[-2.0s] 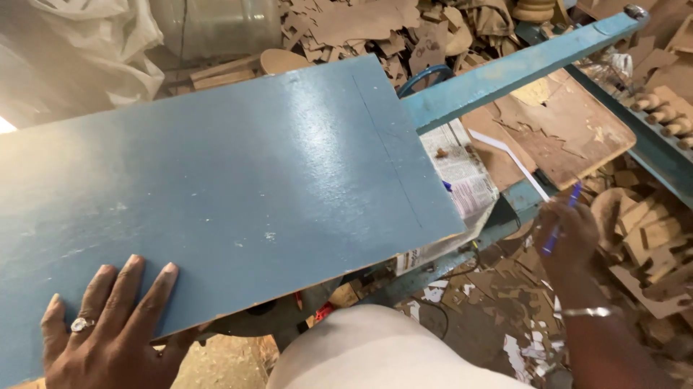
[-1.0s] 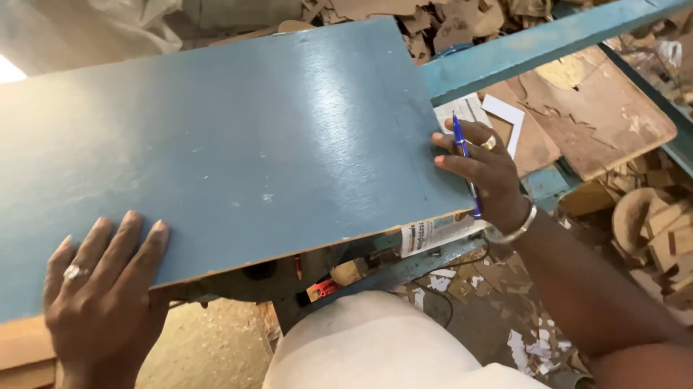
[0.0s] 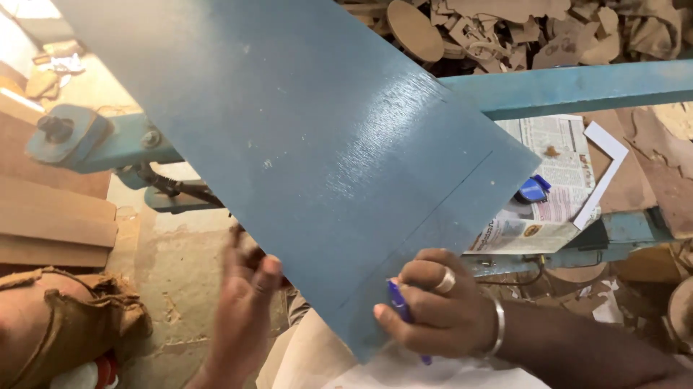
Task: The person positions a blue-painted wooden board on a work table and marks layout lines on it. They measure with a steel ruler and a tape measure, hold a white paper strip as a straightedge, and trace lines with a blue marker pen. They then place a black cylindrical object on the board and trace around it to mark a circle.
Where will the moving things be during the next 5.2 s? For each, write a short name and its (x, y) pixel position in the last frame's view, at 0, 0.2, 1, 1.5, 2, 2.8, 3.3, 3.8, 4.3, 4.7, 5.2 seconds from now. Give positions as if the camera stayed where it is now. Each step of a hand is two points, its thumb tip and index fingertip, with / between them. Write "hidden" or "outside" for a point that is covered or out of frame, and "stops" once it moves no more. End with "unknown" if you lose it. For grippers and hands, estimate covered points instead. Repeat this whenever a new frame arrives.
blue painted wooden board: (276, 124) (297, 134) (258, 151) (255, 175) stops
blue marker pen: (408, 319) (413, 332) (548, 198) (553, 201) (597, 220) (446, 264) (467, 287) (480, 285) (495, 201) (489, 210) (514, 250)
black and blue tape measure: (530, 190) (530, 190) (532, 200) (537, 200) (545, 220) (372, 304) (374, 323) (359, 309) (166, 348) (169, 353) (163, 354)
left hand: (269, 255)/(230, 223) (281, 273)/(278, 237) (144, 283)/(133, 261) (112, 287)/(126, 276) unknown
right hand: (386, 321)/(382, 314) (383, 356)/(381, 326) (523, 204)/(541, 185) (525, 205)/(545, 190) (553, 249)/(572, 194) (419, 321)/(413, 273) (419, 320)/(432, 294) (434, 307)/(451, 294) (469, 222)/(478, 197) (461, 229)/(468, 208) (492, 254)/(475, 245)

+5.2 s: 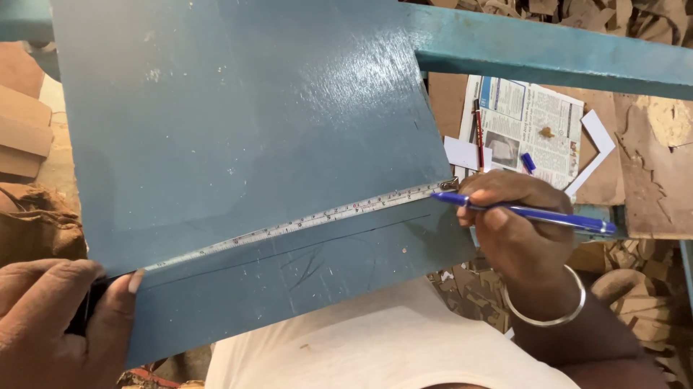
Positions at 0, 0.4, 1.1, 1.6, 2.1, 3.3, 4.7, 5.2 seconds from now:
blue marker pen: (525, 213) (517, 218) (510, 219) (512, 222) (530, 215) (489, 54) (436, 40) (436, 42)
black and blue tape measure: (91, 305) (88, 302) (81, 305) (79, 304) (75, 309) (51, 93) (40, 99) (11, 85)
left hand: (131, 274)/(105, 274) (135, 273)/(115, 276) (130, 275)/(113, 279) (131, 274)/(109, 283) (132, 277)/(111, 279) (101, 88)/(74, 104) (96, 93)/(68, 107) (95, 92)/(70, 101)
right hand: (500, 214)/(483, 203) (470, 216)/(462, 200) (460, 212)/(450, 201) (461, 215)/(450, 206) (502, 207)/(495, 183) (471, 44)/(449, 30) (392, 45)/(383, 46) (409, 24)/(402, 13)

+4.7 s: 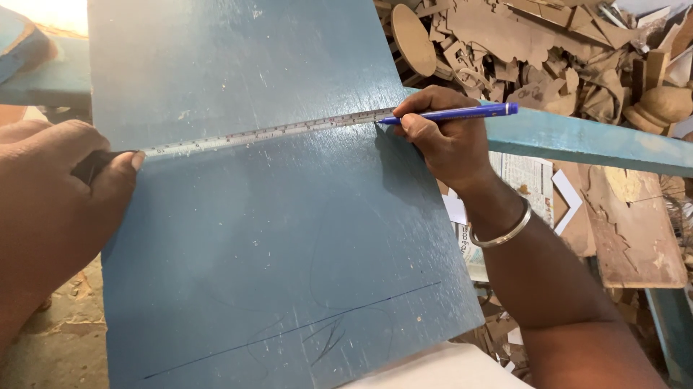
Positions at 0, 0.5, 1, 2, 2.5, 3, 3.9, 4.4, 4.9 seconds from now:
blue marker pen: (448, 115) (450, 118) (473, 244) (504, 201) (542, 256) (582, 282) (571, 331) (523, 334) (486, 331)
white L-shaped paper strip: (571, 211) (571, 211) (571, 211) (571, 211) (574, 205) (585, 210) (509, 138) (443, 149) (434, 140)
black and blue tape measure: (93, 165) (102, 170) (423, 237) (531, 191) (518, 190) stops
left hand: (140, 156)/(111, 168) (141, 156)/(114, 164) (401, 288)/(354, 155) unknown
right hand: (410, 116)/(400, 116) (426, 102)/(420, 93) (427, 222)/(438, 207) (499, 194)/(515, 185) (533, 238)/(556, 247) (563, 261)/(574, 263) (528, 288)/(545, 274) (478, 305)/(510, 286) (441, 324)/(464, 303)

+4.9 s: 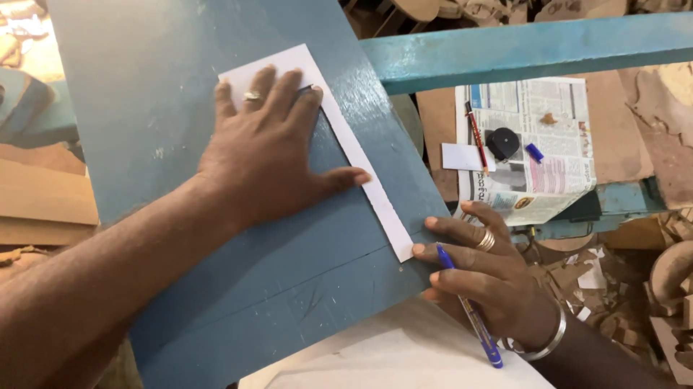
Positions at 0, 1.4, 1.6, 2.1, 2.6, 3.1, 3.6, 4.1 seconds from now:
blue marker pen: (469, 306) (461, 299) (462, 299) (460, 299) (460, 300) (459, 302) (506, 171) (389, 59)
white L-shaped paper strip: (338, 121) (368, 113) (371, 111) (374, 111) (374, 113) (368, 114) stops
left hand: (358, 180)/(316, 90) (360, 190)/(316, 88) (361, 189)/(315, 87) (358, 191)/(314, 89) (358, 191)/(311, 89) (357, 193)/(311, 89) stops
right hand: (425, 302)/(440, 279) (418, 297)/(431, 280) (418, 296)/(431, 281) (419, 296)/(430, 284) (420, 299)/(431, 290) (417, 300)/(429, 291) (470, 167)/(432, 149) (355, 65)/(361, 60)

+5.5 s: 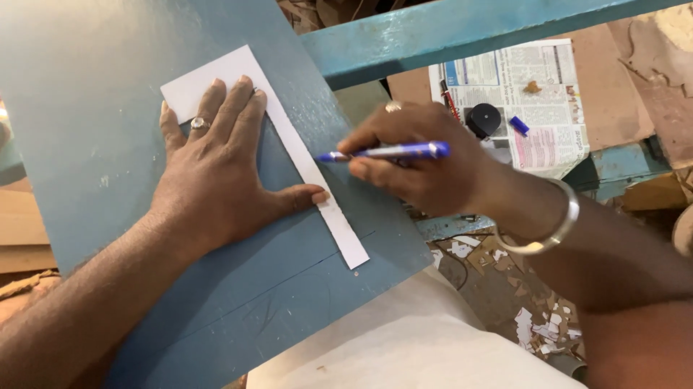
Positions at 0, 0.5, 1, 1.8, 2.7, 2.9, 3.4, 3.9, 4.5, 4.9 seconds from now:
blue painted wooden board: (173, 140) (173, 140) (173, 140) (173, 140) (181, 130) (210, 119) (195, 94) (218, 75) (266, 73) (284, 66)
blue marker pen: (382, 152) (452, 254) (373, 132) outside (457, 261) (484, 246) (545, 123) (452, 287) (609, 168) (647, 285)
white L-shaped paper strip: (285, 128) (283, 126) (283, 130) (271, 127) (184, 152) (190, 156) (217, 146) (229, 157) (256, 169) (312, 146)
left hand: (318, 202)/(255, 94) (317, 197)/(257, 94) (317, 198)/(255, 93) (315, 200)/(253, 96) (225, 224)/(227, 144) (219, 229)/(223, 152) (260, 232)/(261, 150) (252, 230)/(260, 165) (270, 193)/(289, 167) (319, 192)/(343, 179)
right hand: (350, 164)/(349, 156) (418, 277)/(401, 248) (344, 161)/(351, 164) outside (427, 282)/(431, 257) (448, 237)/(452, 237) (503, 134)/(517, 120) (433, 293)/(427, 287) (569, 174)/(584, 163) (561, 298)/(609, 259)

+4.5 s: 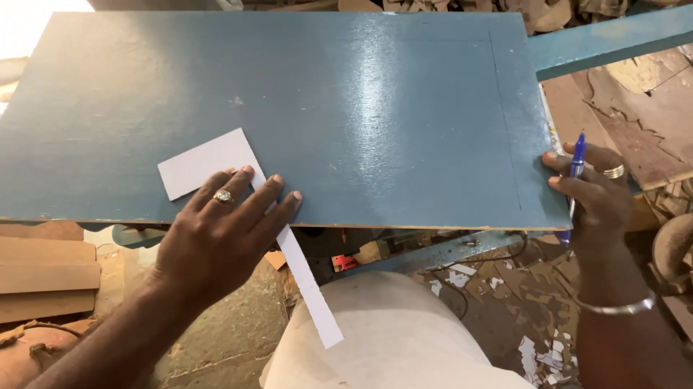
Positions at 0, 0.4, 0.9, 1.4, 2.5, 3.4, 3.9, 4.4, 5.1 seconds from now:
blue painted wooden board: (276, 119) (298, 115) (298, 115) (298, 115) (227, 194) (205, 191) (238, 172) stops
blue marker pen: (574, 186) (613, 283) (655, 272) (611, 209) (591, 144) (531, 141) (500, 154) (549, 168) (523, 230)
white L-shaped paper strip: (265, 200) (317, 176) (565, 229) (619, 169) (608, 127) stops
black and blue tape measure: (451, 154) (451, 154) (451, 154) (451, 154) (451, 154) (451, 154) (497, 145) (552, 135) (521, 226)
left hand: (275, 222)/(293, 198) (321, 219)/(343, 205) (459, 286)/(483, 245) (149, 193)/(124, 167) (151, 365)/(137, 329) (206, 376)/(201, 340) unknown
right hand: (541, 193)/(552, 182) (545, 303)/(578, 263) (601, 252)/(609, 235) (595, 195)/(598, 189) (563, 139)/(575, 134) (509, 141)/(522, 125) (483, 164)/(492, 144) (513, 169)/(533, 152) (493, 211)/(460, 193)

